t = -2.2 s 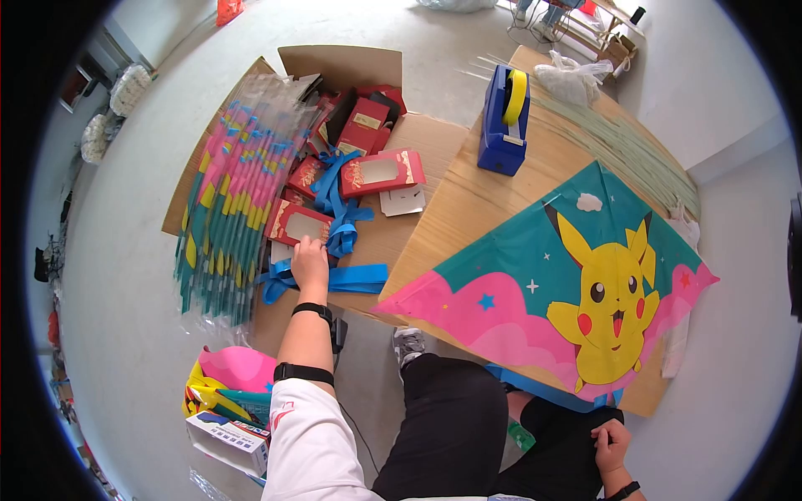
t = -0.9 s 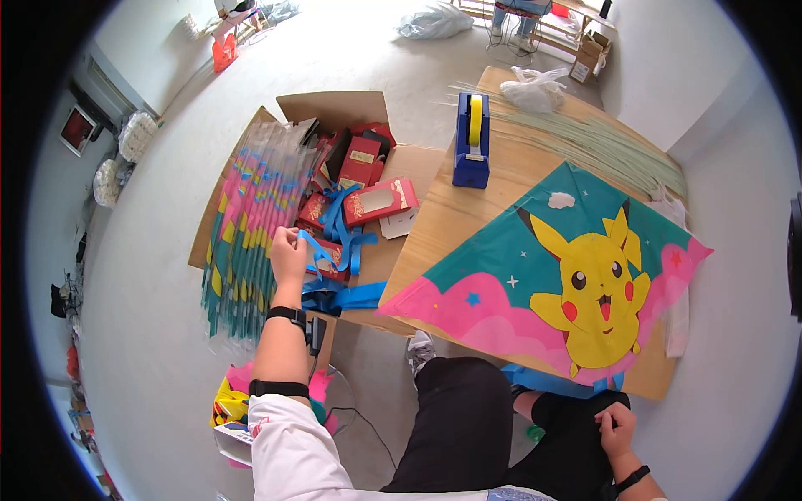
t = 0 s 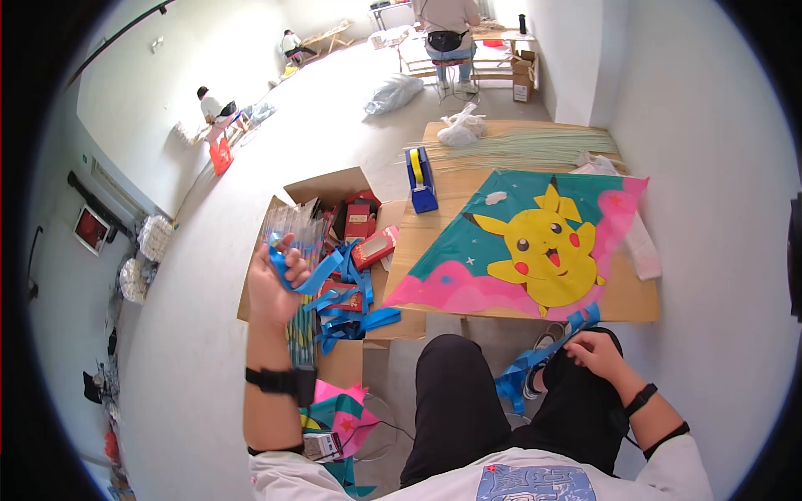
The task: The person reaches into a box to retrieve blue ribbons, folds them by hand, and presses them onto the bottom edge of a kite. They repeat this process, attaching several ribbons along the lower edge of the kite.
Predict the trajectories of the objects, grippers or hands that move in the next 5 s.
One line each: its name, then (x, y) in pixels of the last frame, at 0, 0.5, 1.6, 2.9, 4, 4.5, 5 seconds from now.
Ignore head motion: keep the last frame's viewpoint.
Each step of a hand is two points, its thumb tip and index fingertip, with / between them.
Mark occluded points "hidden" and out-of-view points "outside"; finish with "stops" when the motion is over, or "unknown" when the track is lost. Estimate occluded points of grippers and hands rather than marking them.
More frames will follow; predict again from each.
blue ribbon: (313, 281) (512, 392) (543, 399) (539, 396) (539, 414) (551, 411) (554, 350)
blue ribbon: (316, 278) (509, 394) (538, 400) (536, 389) (531, 403) (517, 384) (282, 254)
left hand: (265, 241)/(290, 239) (470, 357)/(499, 359) (542, 399)/(541, 397) (537, 393)/(534, 388) (531, 393)/(533, 390) (508, 369)/(508, 361) (193, 190)/(196, 184)
right hand: (574, 348)/(572, 349) (537, 386)/(522, 363) (565, 395)/(567, 385) (557, 395)/(553, 379) (551, 410)/(551, 401) (563, 404)/(564, 396) (670, 358)/(669, 359)

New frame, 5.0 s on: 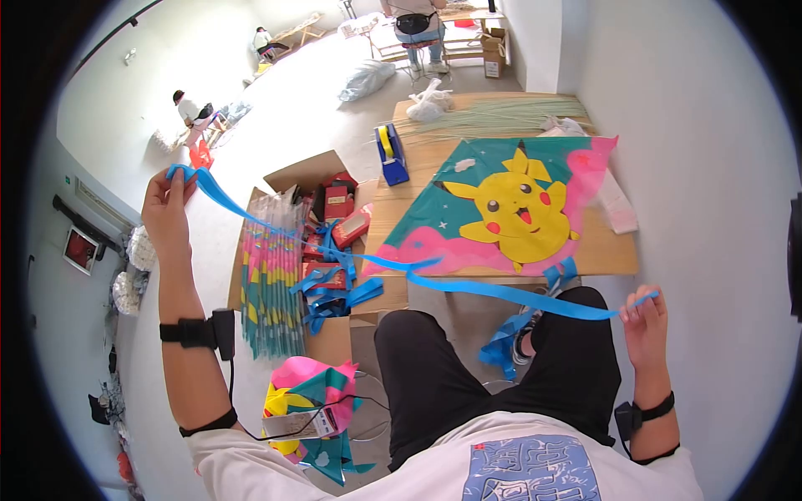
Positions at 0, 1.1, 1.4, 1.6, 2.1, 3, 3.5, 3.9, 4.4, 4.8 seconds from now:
blue ribbon: (526, 298) (502, 295) (501, 299) (495, 300) (488, 310) (535, 359) (564, 302) (587, 279) (542, 306) (550, 296)
blue ribbon: (257, 220) (290, 279) (284, 270) (304, 281) (320, 288) stops
left hand: (177, 173)/(179, 168) (236, 241)/(237, 244) (228, 229)/(229, 231) (264, 251)/(260, 251) (315, 247)/(319, 237) (550, 330)/(558, 317) (571, 284)/(600, 240) (538, 232)/(572, 183) (541, 294)/(558, 258) (398, 170)/(399, 178)
right hand: (647, 297)/(647, 298) (580, 312)/(584, 313) (574, 313)/(579, 314) (570, 316)/(575, 315) (536, 329)/(535, 326) (535, 372)/(538, 317) (556, 319)/(547, 314) (543, 366)/(543, 298) (541, 315)/(538, 305) (560, 307)/(562, 304)

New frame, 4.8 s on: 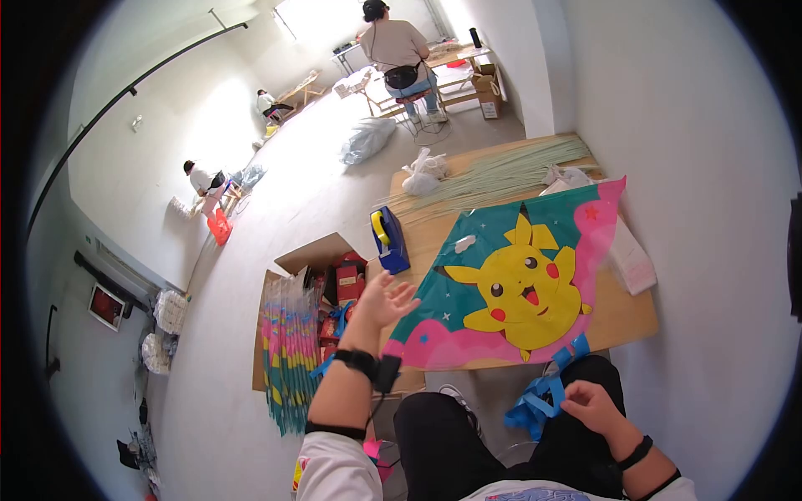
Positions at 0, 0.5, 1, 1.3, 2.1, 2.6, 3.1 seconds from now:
blue ribbon: (551, 396) (548, 388) (543, 393) (543, 394) (544, 393) (545, 392) (535, 382)
piece of clear tape: hidden hidden hidden (384, 252) (384, 254) (387, 279) (506, 366)
left hand: (389, 272)/(393, 276) (365, 244)/(383, 254) (376, 244)/(389, 250) (382, 254)/(384, 255) (386, 257)/(387, 262) (389, 276)/(390, 279) (491, 370)/(495, 358)
right hand: (561, 407)/(564, 402) (559, 399)/(559, 394) (554, 399)/(555, 396) (554, 399)/(555, 395) (555, 397)/(556, 394) (555, 398)/(556, 394) (543, 394)/(537, 388)

